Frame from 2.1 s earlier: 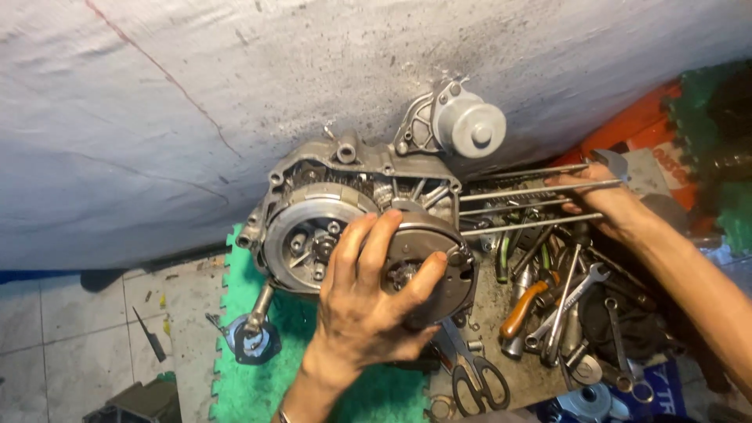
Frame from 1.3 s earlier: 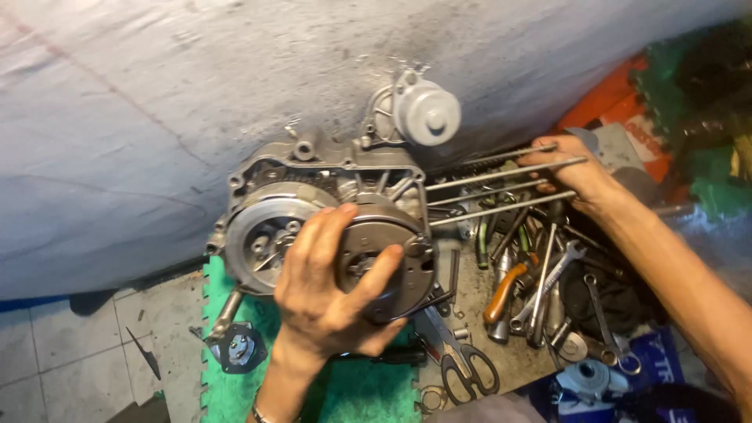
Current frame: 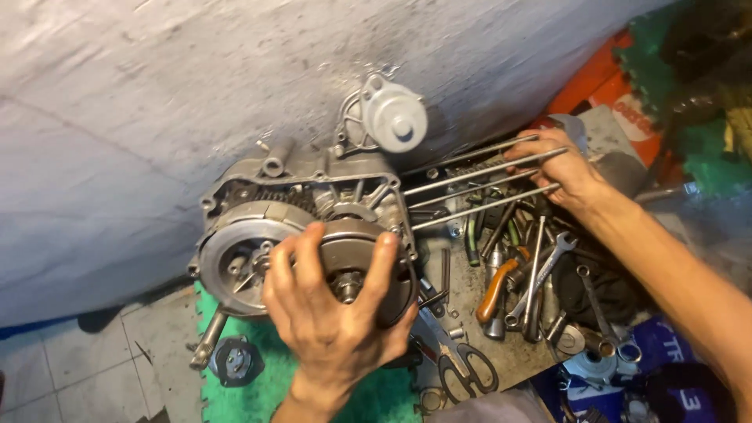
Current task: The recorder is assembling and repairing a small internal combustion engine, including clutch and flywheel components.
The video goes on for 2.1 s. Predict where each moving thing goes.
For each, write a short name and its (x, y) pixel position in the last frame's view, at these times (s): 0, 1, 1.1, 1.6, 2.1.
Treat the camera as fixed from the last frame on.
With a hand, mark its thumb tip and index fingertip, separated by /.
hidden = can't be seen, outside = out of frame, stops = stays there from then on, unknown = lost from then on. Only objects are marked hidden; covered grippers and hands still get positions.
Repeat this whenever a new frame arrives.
timing chain: (470, 154) hidden hidden hidden (495, 158)
left hand: (418, 296)/(391, 240) (378, 347)/(374, 330) (375, 349)/(371, 329) (357, 337)/(358, 323) (398, 319)/(396, 297)
right hand: (516, 148)/(515, 151) (540, 134)/(523, 140) (546, 129)/(529, 132) (540, 131)/(532, 142) (531, 142)/(528, 146)

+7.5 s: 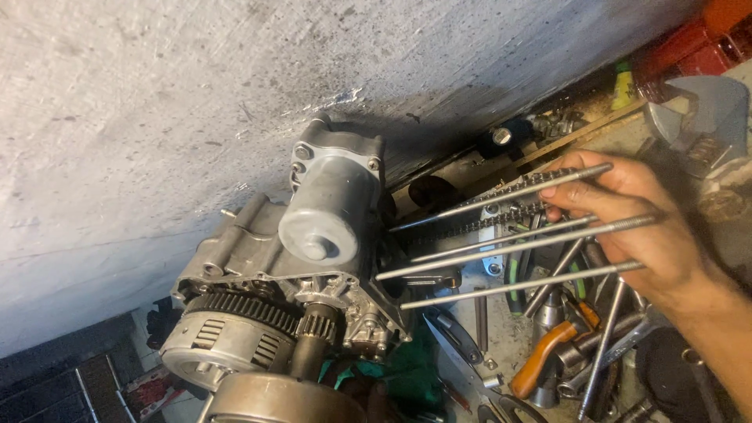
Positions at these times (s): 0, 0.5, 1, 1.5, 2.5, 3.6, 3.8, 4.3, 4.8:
round centrifugal clutch drum: (286, 403) (286, 403) (292, 406) outside (296, 406) stops
timing chain: (499, 214) (498, 209) (498, 217) (523, 217) (496, 207) (518, 230) (511, 232) (536, 197) (537, 184)
right hand: (555, 190)/(554, 198) (557, 184)/(555, 181) (569, 184)/(562, 194) (570, 190)/(582, 198) (573, 170)/(583, 180) (589, 187)/(599, 188) (607, 226)/(591, 202) (618, 161)/(641, 171) (608, 150)/(625, 164)

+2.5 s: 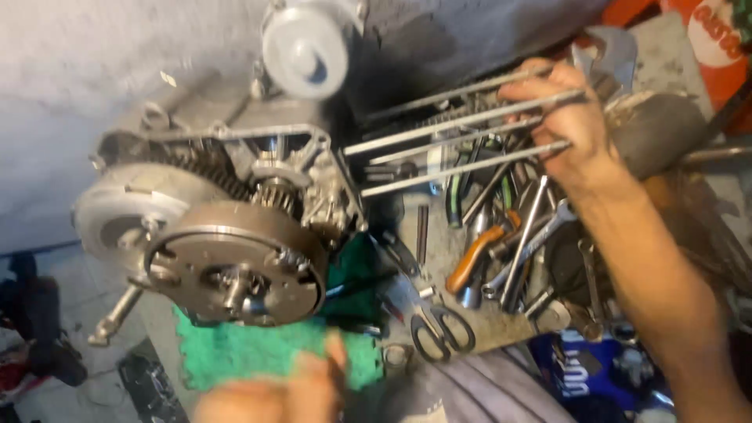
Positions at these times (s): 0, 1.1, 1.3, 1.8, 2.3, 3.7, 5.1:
timing chain: (447, 121) (463, 143) (458, 139) (476, 126) (477, 116) (468, 124) (460, 133)
small metal dowel sleeve: (427, 293) hidden hidden hidden hidden hidden (343, 324)
left hand: (354, 393)/(327, 376) (383, 325)/(395, 290) (328, 346)/(327, 317) (413, 324)/(410, 301) (439, 337)/(436, 322) (430, 308)/(434, 277) (346, 345)/(337, 336)
right hand: (512, 88)/(519, 96) (523, 101)/(530, 102) (535, 129)/(525, 109) (541, 95)/(557, 101) (534, 87)/(546, 98) (511, 94)/(519, 96) (404, 280)/(404, 262)

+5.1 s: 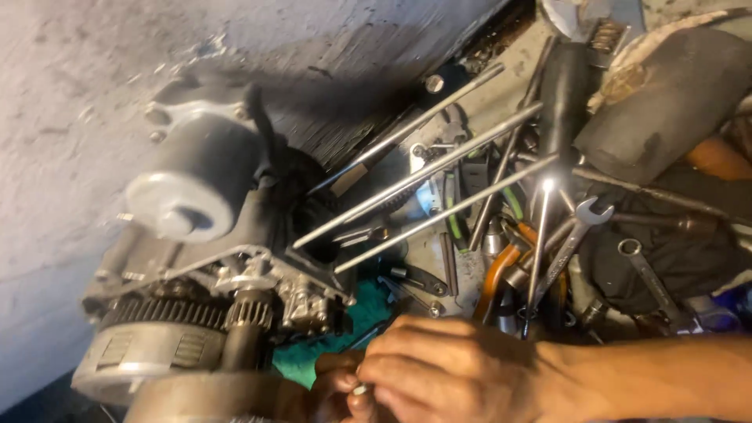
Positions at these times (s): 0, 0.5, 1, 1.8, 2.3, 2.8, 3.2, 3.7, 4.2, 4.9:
small metal dowel sleeve: (361, 389) hidden hidden (389, 362) (375, 382) hidden hidden hidden hidden hidden
right hand: (372, 390)/(365, 373) (344, 382)/(325, 363) (402, 365)/(394, 355) (409, 359)/(396, 346) (391, 381)/(382, 369) (383, 390)/(374, 382) (419, 338)/(382, 318) (394, 359)/(361, 343) (405, 350)/(397, 334) (397, 363)/(389, 350)

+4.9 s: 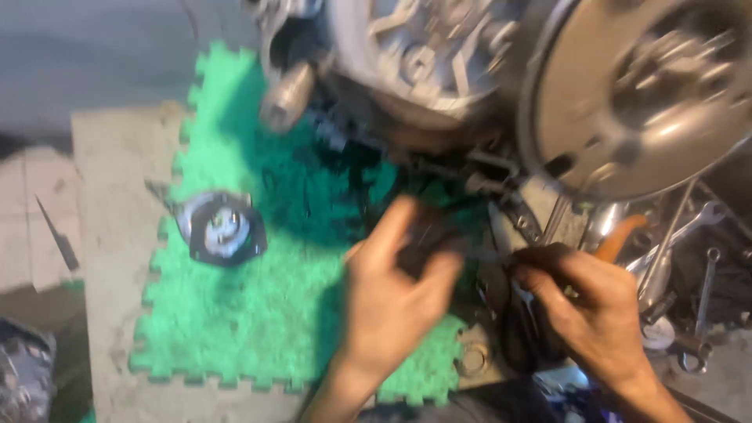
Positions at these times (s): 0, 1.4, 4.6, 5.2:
round centrifugal clutch drum: (646, 88) (646, 88) hidden (591, 102)
left hand: (446, 244)/(436, 221) (436, 262)/(425, 231) unknown
right hand: (522, 268)/(520, 249) (511, 213)/(516, 160) (578, 83)/(571, 30) (700, 114)/outside

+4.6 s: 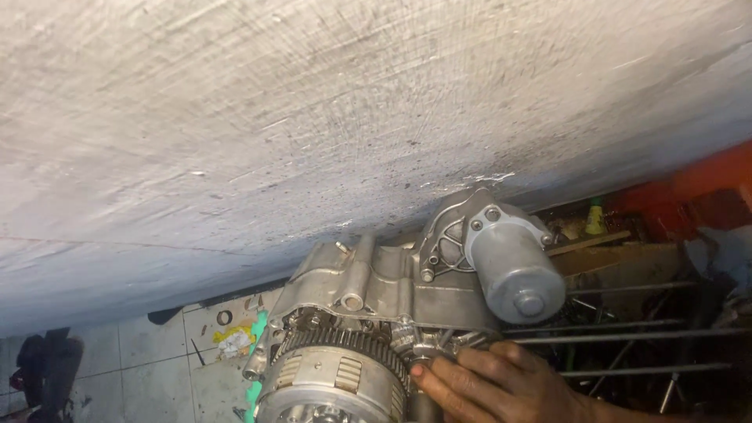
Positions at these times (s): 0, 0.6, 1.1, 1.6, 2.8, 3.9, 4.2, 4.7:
right hand: (441, 408)/(423, 380) outside outside outside outside outside outside outside

